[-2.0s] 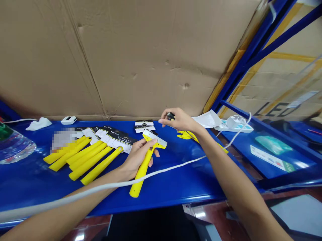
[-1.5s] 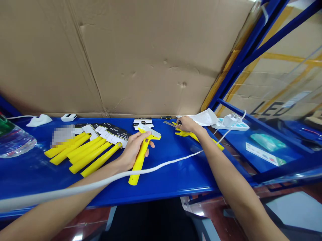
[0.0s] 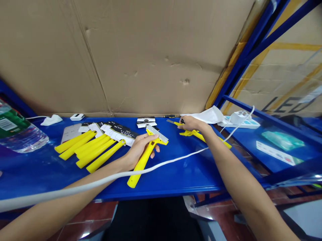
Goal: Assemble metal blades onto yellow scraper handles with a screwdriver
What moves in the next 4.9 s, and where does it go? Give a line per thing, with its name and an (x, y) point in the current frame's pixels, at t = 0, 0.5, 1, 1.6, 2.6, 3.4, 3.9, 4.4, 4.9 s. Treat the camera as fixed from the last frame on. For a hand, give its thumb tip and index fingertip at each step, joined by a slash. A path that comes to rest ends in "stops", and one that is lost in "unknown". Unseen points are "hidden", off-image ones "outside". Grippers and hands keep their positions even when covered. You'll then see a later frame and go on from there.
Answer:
yellow scraper handle: (142, 161) (143, 162) (143, 163) (143, 163) (151, 160) (148, 164) (146, 164) (147, 164) (154, 164)
yellow blade clamp plate: (179, 125) (174, 106) (160, 124) (145, 132) (146, 133) (149, 136) (147, 137) (149, 137) (149, 134)
black-handled screwdriver: (182, 121) (184, 106) (170, 119) (164, 126) (166, 125) stops
right hand: (179, 128)/(180, 125) (171, 105)/(173, 104) (157, 123)/(158, 123) (151, 129)/(156, 132) (152, 131)/(155, 133) (155, 131)/(158, 134) (159, 131)/(159, 134) (156, 133)/(159, 135) (156, 132)/(160, 134)

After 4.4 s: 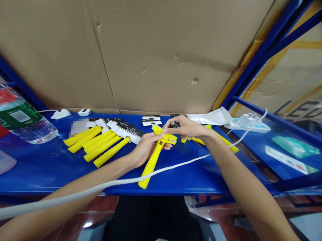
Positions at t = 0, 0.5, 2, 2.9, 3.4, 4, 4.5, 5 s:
yellow scraper handle: (152, 161) (159, 162) (157, 167) (156, 166) (158, 165) (158, 164) (159, 159) (140, 133)
metal scraper blade: (167, 133) hidden (166, 131) (169, 133) (173, 132) (170, 131) (168, 127) (141, 101)
yellow blade clamp plate: (165, 136) (165, 133) (171, 142) (168, 137) (170, 137) (169, 136) (168, 132) (140, 107)
black-handled screwdriver: (175, 125) (175, 123) (176, 123) (179, 124) (184, 122) (182, 122) (184, 119) (167, 133)
left hand: (166, 134)/(169, 136) (168, 135)/(171, 134) (174, 140)/(176, 145) (170, 137)/(173, 140) (172, 137)/(174, 139) (172, 135)/(172, 138) (169, 132)/(172, 138) (143, 107)/(144, 115)
right hand: (162, 131)/(165, 133) (162, 131)/(166, 133) (163, 127)/(167, 130) (168, 134)/(171, 135) (171, 133)/(168, 131) (168, 130)/(165, 130) (167, 128)/(166, 127) (161, 138)/(159, 137)

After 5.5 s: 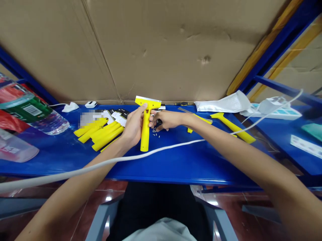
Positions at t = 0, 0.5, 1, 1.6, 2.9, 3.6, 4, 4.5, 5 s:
yellow scraper handle: (145, 127) (147, 130) (154, 142) (155, 144) (142, 144) (142, 148) (142, 148) (141, 147) (138, 142)
metal scraper blade: (148, 99) (152, 102) (163, 116) (163, 117) (158, 118) (162, 123) (162, 123) (163, 123) (168, 129)
yellow blade clamp plate: (148, 104) (151, 106) (163, 120) (164, 123) (155, 121) (160, 126) (161, 128) stops
black-handled screwdriver: (158, 124) (162, 125) (188, 113) (182, 118) hidden (173, 110) (170, 119) (178, 115) (180, 122)
small metal screw: hidden hidden (172, 115) (169, 126) (160, 124) (164, 131) stops
left hand: (151, 102)/(152, 110) (154, 105)/(155, 111) (163, 120)/(166, 123) (166, 123)/(167, 126) (156, 120)/(157, 127) (161, 125)/(161, 134) (160, 125)/(162, 135) (161, 126)/(162, 134) (162, 124)/(163, 122)
right hand: (157, 131)/(153, 130) (159, 129)/(158, 129) (173, 118)/(175, 119) (168, 126)/(170, 125) (164, 126)/(159, 126) (162, 109)/(160, 111) (160, 123)/(157, 125) (171, 119)/(159, 117) (171, 122)/(164, 125)

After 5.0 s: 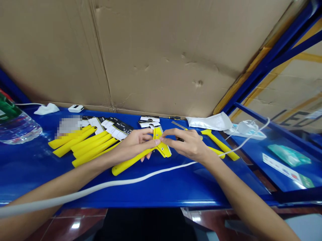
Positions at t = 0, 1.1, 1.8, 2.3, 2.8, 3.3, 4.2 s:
yellow scraper handle: (135, 159) (152, 143) (138, 158) (138, 151) (138, 151) (138, 152) (138, 155)
metal scraper blade: (168, 145) hidden (165, 128) (158, 121) (158, 122) (158, 123) (160, 125)
yellow blade clamp plate: (162, 144) (162, 139) (162, 134) (156, 126) (156, 127) (157, 128) (158, 130)
black-handled screwdriver: (180, 139) hidden (185, 127) (167, 144) hidden hidden (167, 141)
small metal screw: (164, 149) hidden (168, 137) (163, 130) (162, 130) (163, 132) (164, 134)
left hand: (163, 141)/(162, 137) (154, 147)/(163, 140) (160, 136)/(154, 130) (155, 131)/(147, 126) (156, 132)/(148, 127) (156, 134)/(149, 129) (157, 136)/(150, 131)
right hand: (171, 138)/(163, 140) (169, 135)/(163, 136) (170, 125)/(169, 128) (160, 147)/(156, 144) (161, 142)/(155, 140) (157, 145)/(149, 144) (161, 143)/(161, 143)

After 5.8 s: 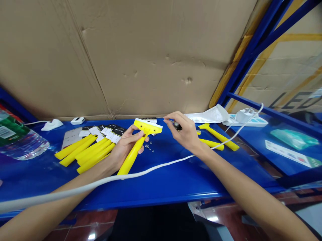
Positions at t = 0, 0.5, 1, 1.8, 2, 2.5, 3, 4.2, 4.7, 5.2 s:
metal scraper blade: (149, 123) (146, 122) (147, 122) (149, 127) (148, 125) (149, 126) (142, 117) (147, 121) stops
yellow blade clamp plate: (148, 128) (147, 128) (147, 128) (149, 132) (148, 130) (149, 131) (141, 122) (146, 126) stops
black-handled screwdriver: (178, 127) (171, 134) (172, 133) (172, 132) (172, 134) (172, 131) (167, 143) (162, 143) stops
small metal screw: (154, 131) hidden hidden hidden hidden hidden (148, 124) (153, 128) stops
left hand: (146, 133)/(140, 130) (147, 133)/(140, 130) (147, 133)/(141, 131) (150, 136)/(145, 133) (148, 134)/(144, 132) (149, 135)/(145, 132) (139, 126)/(134, 125) (145, 132)/(139, 129) stops
right hand: (167, 121)/(164, 122) (160, 131)/(156, 132) (158, 132)/(157, 133) (156, 135)/(157, 136) (157, 133)/(156, 135) (157, 134)/(159, 135) (157, 146)/(156, 146) (156, 144)/(152, 142) stops

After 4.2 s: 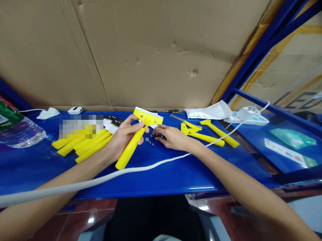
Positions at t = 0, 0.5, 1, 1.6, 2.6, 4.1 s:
yellow scraper handle: (131, 145) (133, 144) (132, 144) (133, 144) (131, 143) (136, 156)
yellow blade clamp plate: (148, 118) (148, 118) (148, 118) (149, 118) (146, 116) (160, 137)
black-handled screwdriver: (163, 137) (161, 136) (161, 137) (160, 135) (170, 128) (170, 131)
small metal screw: (155, 120) (155, 121) (155, 121) (155, 121) (153, 118) (163, 141)
small metal screw: hidden hidden hidden hidden (159, 123) (155, 134)
left hand: (147, 124)/(140, 121) (147, 124)/(141, 120) (146, 124)/(140, 121) (147, 124)/(141, 121) (144, 121)/(139, 118) (159, 138)/(153, 135)
right hand: (156, 137)/(153, 135) (155, 137)/(152, 137) (155, 137)/(153, 138) (153, 135)/(152, 137) (162, 124)/(158, 124) (157, 132)/(157, 134)

